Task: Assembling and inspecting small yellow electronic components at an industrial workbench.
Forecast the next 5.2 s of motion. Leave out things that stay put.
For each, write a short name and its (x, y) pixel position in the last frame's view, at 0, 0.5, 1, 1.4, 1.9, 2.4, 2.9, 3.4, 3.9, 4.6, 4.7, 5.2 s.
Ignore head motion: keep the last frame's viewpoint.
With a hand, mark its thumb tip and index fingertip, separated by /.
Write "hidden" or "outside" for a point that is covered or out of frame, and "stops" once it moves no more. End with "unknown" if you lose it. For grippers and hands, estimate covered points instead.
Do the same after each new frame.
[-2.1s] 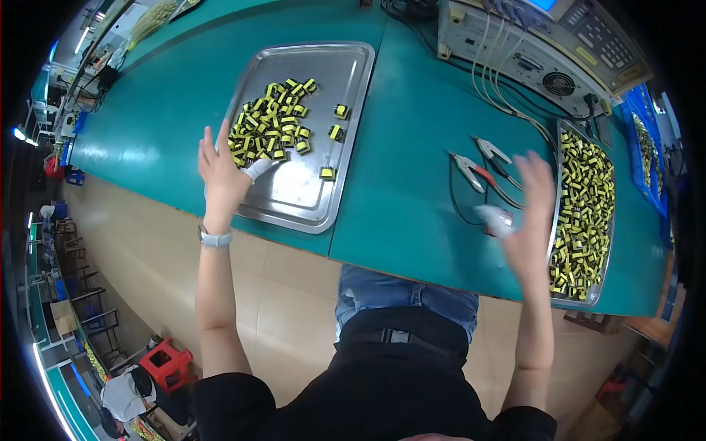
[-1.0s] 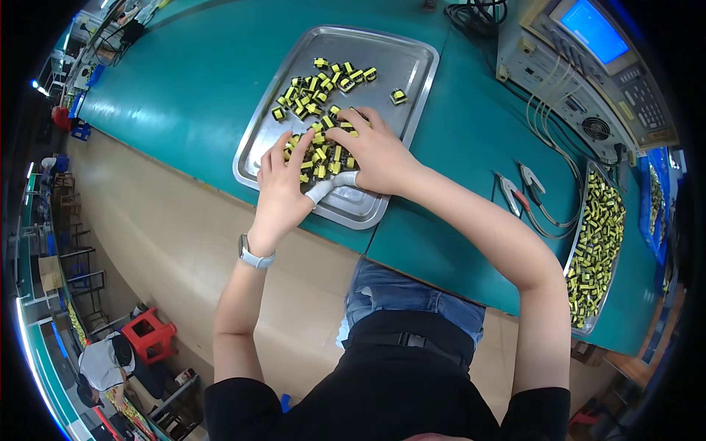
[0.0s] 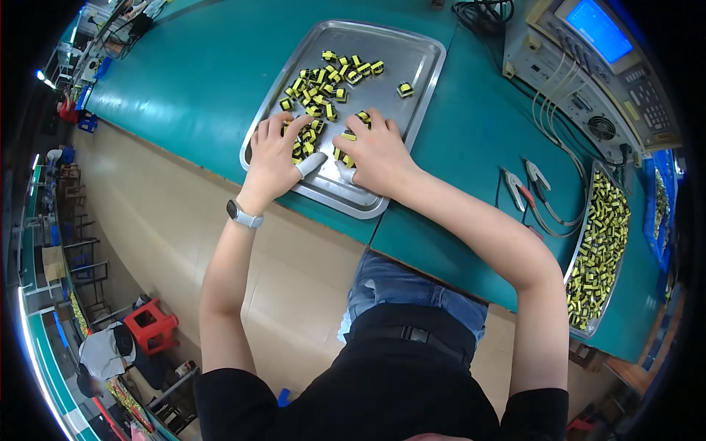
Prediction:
handful of yellow transformers: (352, 141) (352, 143) (371, 113) (441, 156) (455, 186) (467, 187) (467, 187) (467, 187) (443, 192) (452, 195) (455, 194) (462, 190)
handful of yellow transformers: (304, 139) (304, 141) (331, 143) (339, 144) (342, 128) (342, 135) (366, 131) (464, 227) (444, 225) (461, 224) stops
small handful of yellow transformers: hidden hidden hidden hidden (326, 175) (326, 175) (326, 175) (326, 175) (326, 175) (326, 175) (326, 175) (334, 157)
left hand: (316, 154)/(309, 119) (316, 155)/(310, 126) (335, 161)/(337, 130) (339, 157)/(342, 118) (346, 146)/(344, 115) (337, 150)/(352, 123) (368, 147)/(374, 118) (443, 241)/(474, 237) (439, 236)/(440, 182) (444, 243)/(465, 179) (431, 248)/(455, 185) (349, 180)/(354, 138)
right hand: (361, 167)/(340, 145) (370, 162)/(343, 141) (374, 132)/(360, 106) (433, 168)/(434, 145) (465, 216)/(460, 176) (566, 431)/(583, 423) (552, 440)/(586, 423) (546, 345)/(568, 313) (450, 189)/(451, 169) (465, 184)/(459, 165) (477, 190)/(474, 170) (464, 268)/(474, 252)

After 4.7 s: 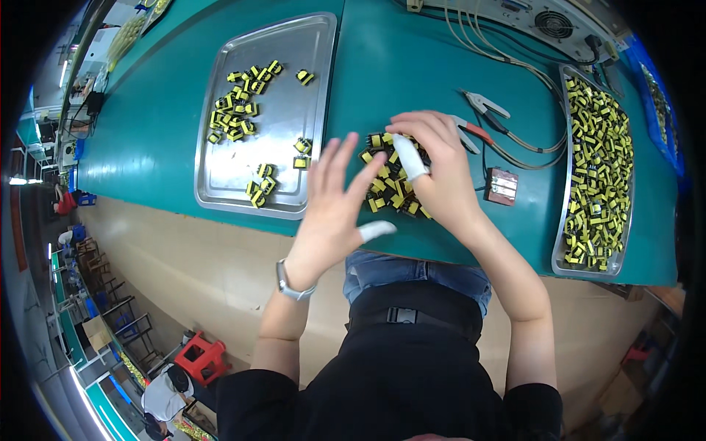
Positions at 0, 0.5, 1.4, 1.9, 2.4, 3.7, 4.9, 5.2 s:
small handful of yellow transformers: (261, 185) (266, 168) (286, 148) (457, 205) (466, 224) (452, 218) stops
yellow and black transformer: hidden (427, 208) (429, 204) (478, 216) (501, 234) (492, 263) (473, 303) (471, 303)
left hand: (387, 224)/(380, 153) (291, 181)/(280, 141) (284, 164)/(289, 126) (433, 222)/(463, 188) (442, 230)/(488, 219) (476, 275)/(480, 257) (462, 314)/(463, 291) (461, 314)/(461, 290)
right hand: (407, 148)/(395, 129) (429, 235)/(431, 216) (424, 222)/(436, 200) (468, 223)/(483, 209) (497, 254)/(509, 226) (479, 277)/(493, 264) (469, 313)/(474, 312) (467, 310)/(472, 310)

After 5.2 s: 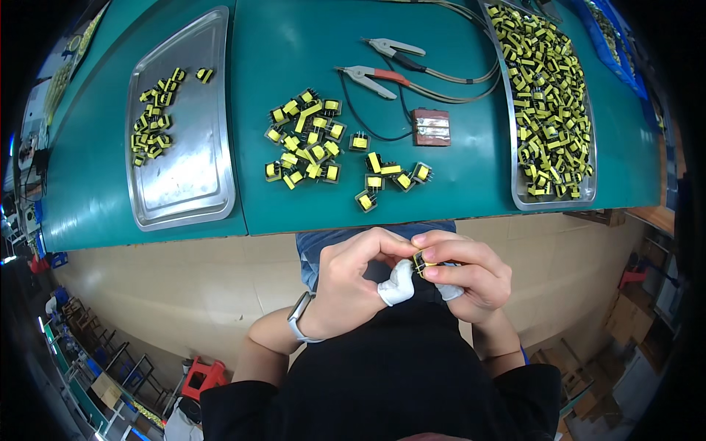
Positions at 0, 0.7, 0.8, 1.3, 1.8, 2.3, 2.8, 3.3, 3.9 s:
yellow and black transformer: (422, 262) (449, 191) (459, 151) (452, 129) (453, 128) (443, 191) (431, 218) (431, 217) (456, 131)
yellow and black transformer: (421, 173) (421, 173) (421, 173) (419, 178) (416, 183) (387, 201) (390, 230) (397, 234) hidden
left hand: (417, 277)/(409, 250) (413, 222)/(419, 194) (414, 208)/(425, 178) (405, 192)/(430, 166) (421, 196)/(422, 173) (420, 204)/(424, 189) (419, 227)/(408, 214) (421, 227)/(411, 215) (376, 203)/(397, 149)
right hand: (421, 272)/(425, 270) (443, 205)/(452, 184) (455, 168)/(459, 143) (458, 147)/(447, 122) (454, 143)/(447, 121) (438, 207)/(442, 187) (430, 235)/(428, 224) (430, 236)/(430, 222) (457, 145)/(453, 120)

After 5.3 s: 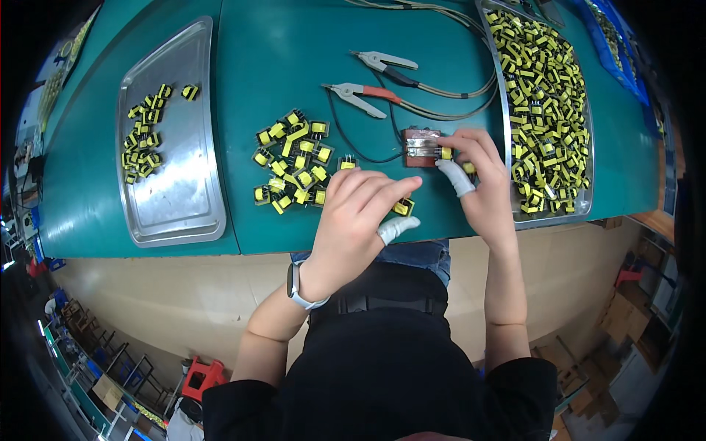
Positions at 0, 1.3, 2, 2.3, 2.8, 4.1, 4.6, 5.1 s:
yellow and black transformer: (468, 168) (451, 190) hidden hidden hidden hidden hidden hidden
yellow and black transformer: (404, 206) (420, 195) hidden hidden hidden hidden hidden hidden
yellow and black transformer: hidden hidden hidden hidden (396, 199) (448, 154) (438, 166) (468, 160)
yellow and black transformer: (347, 164) (347, 164) (356, 174) (361, 178) (367, 185) (408, 200) (406, 207) (446, 146)
left hand: (404, 218)/(416, 182) (405, 222)/(415, 170) (342, 216)/(387, 185) (362, 212)/(400, 184) (364, 226)/(364, 189) (408, 208)/(417, 178) (407, 218)/(399, 190) (357, 223)/(390, 193)
right hand: (449, 160)/(443, 139) (415, 199)/(424, 181) (494, 154)/(493, 139) (599, 183)/(601, 184) (428, 215)/(442, 193) (449, 166)/(443, 141) (443, 171)/(432, 153) (444, 161)/(445, 142)

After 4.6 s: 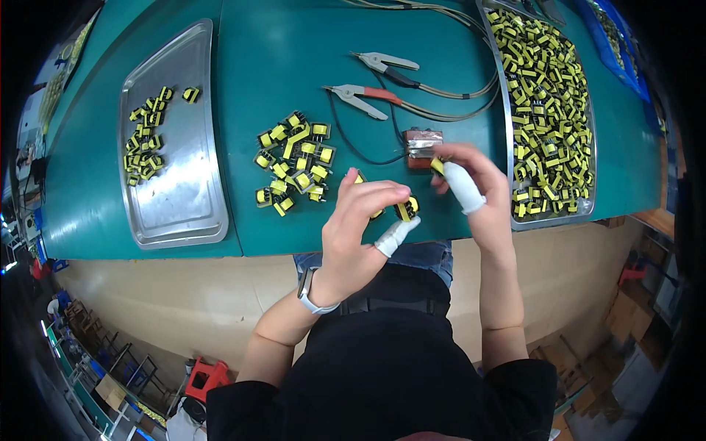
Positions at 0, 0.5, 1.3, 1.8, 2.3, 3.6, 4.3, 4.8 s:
yellow and black transformer: (439, 166) (469, 160) (463, 176) (459, 187) (450, 173) hidden hidden hidden
yellow and black transformer: (407, 208) (447, 146) (432, 166) (444, 172) (435, 176) hidden hidden hidden
yellow and black transformer: hidden hidden (361, 198) (384, 203) (417, 175) hidden hidden hidden
yellow and black transformer: hidden hidden hidden hidden hidden (386, 203) (449, 149) (446, 151)
yellow and black transformer: hidden hidden hidden hidden hidden (362, 190) (394, 203) (399, 201)
left hand: (408, 219)/(400, 192) (359, 224)/(392, 194) (371, 215)/(393, 182) (369, 213)/(391, 190) (363, 203)/(380, 156) (338, 193)/(354, 159) (379, 212)/(395, 193) (391, 214)/(401, 192)
right hand: (445, 172)/(433, 153) (446, 161)/(446, 142) (428, 162)/(431, 155) (443, 154)/(440, 156) (414, 194)/(417, 166) (382, 215)/(391, 192) (453, 134)/(442, 137) (446, 136)/(448, 134)

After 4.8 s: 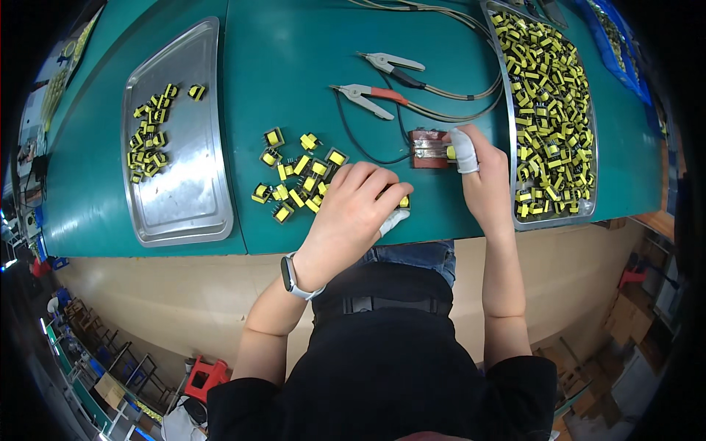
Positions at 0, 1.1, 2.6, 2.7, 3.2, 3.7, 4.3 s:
yellow and black transformer: (450, 152) (428, 194) hidden hidden hidden hidden hidden
yellow and black transformer: (404, 201) (422, 187) hidden hidden hidden hidden hidden
yellow and black transformer: hidden hidden (368, 187) (365, 187) (388, 192) (399, 201) (448, 150)
left hand: (396, 213)/(405, 192) (408, 216)/(409, 183) (373, 207)/(380, 175) (359, 200)/(365, 173) (380, 204)/(385, 180) (383, 208)/(400, 182) (335, 196)/(353, 180)
right hand: (450, 137)/(451, 135) (424, 178)/(421, 173) (451, 164)/(448, 142) (452, 158)/(447, 140) (450, 165)/(444, 141) (444, 177)/(430, 163) (448, 168)/(445, 147)

